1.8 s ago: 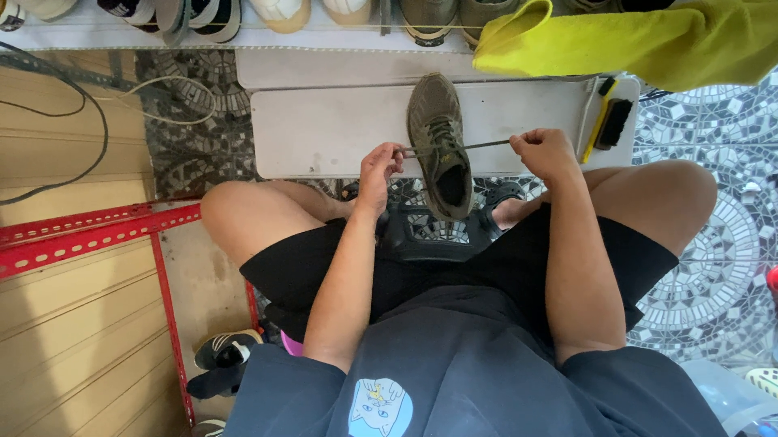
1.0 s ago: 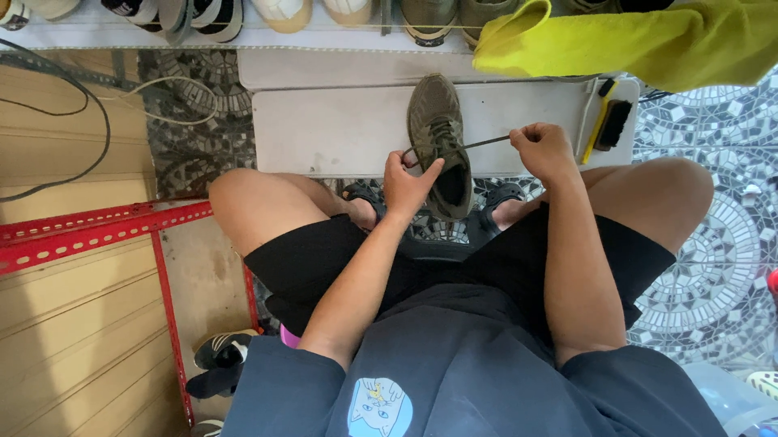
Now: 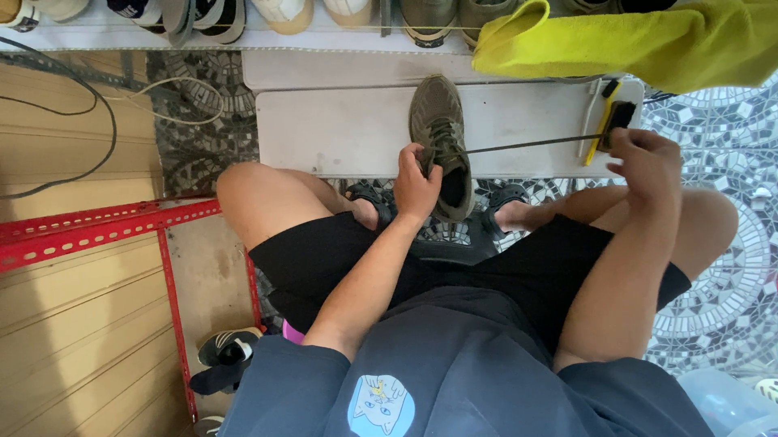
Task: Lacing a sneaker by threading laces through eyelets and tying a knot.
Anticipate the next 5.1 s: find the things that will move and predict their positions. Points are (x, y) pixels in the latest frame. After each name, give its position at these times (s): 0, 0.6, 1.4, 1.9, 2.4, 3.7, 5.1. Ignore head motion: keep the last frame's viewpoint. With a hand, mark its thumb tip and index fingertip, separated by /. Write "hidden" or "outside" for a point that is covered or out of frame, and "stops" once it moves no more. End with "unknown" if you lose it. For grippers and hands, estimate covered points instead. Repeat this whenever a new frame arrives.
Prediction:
dark olive shoelace: (525, 144) (545, 155) (459, 154) (465, 161) (465, 173) (446, 142) (445, 142)
left hand: (437, 166)/(421, 149) (430, 160)/(427, 145) (430, 158)/(428, 150) (431, 158)/(427, 151) (431, 158)/(434, 143) (445, 166)/(437, 165) (449, 176)/(431, 138)
right hand: (616, 130)/(613, 135) (651, 154)/(649, 163) (464, 159)/(463, 152) (477, 164)/(478, 167) (477, 179)/(478, 183) (450, 172)/(458, 152) (476, 152)/(465, 138)

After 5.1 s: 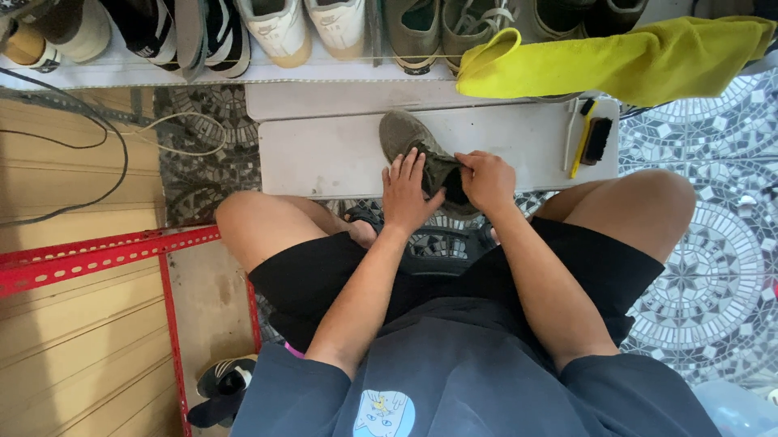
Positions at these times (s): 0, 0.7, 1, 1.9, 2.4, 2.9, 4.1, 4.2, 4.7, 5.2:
olive green sneaker: (430, 163) (443, 175) (440, 176) (445, 173) (445, 173) (443, 174) (441, 177) (440, 177) (438, 179) (430, 177)
dark olive shoelace: (436, 158) (434, 180) (437, 179) (451, 185) (459, 192) (473, 195) (461, 171) (474, 168) (498, 166) (532, 145)
left hand: (441, 190)/(423, 155) (432, 207)/(404, 157) (432, 205)/(402, 164) (441, 205)/(414, 161) (440, 202)/(415, 165) (444, 199)/(422, 162) (432, 206)/(425, 162) (430, 208)/(424, 162) (417, 204)/(426, 163) (458, 193)/(426, 203)
right hand: (466, 166)/(454, 154) (449, 168)/(456, 170) (451, 168)/(457, 167) (457, 186)/(465, 176) (471, 191)/(473, 191) (480, 207)/(483, 206) (482, 152)/(465, 156) (505, 142)/(489, 145) (557, 133)/(543, 126) (606, 118)/(596, 114)

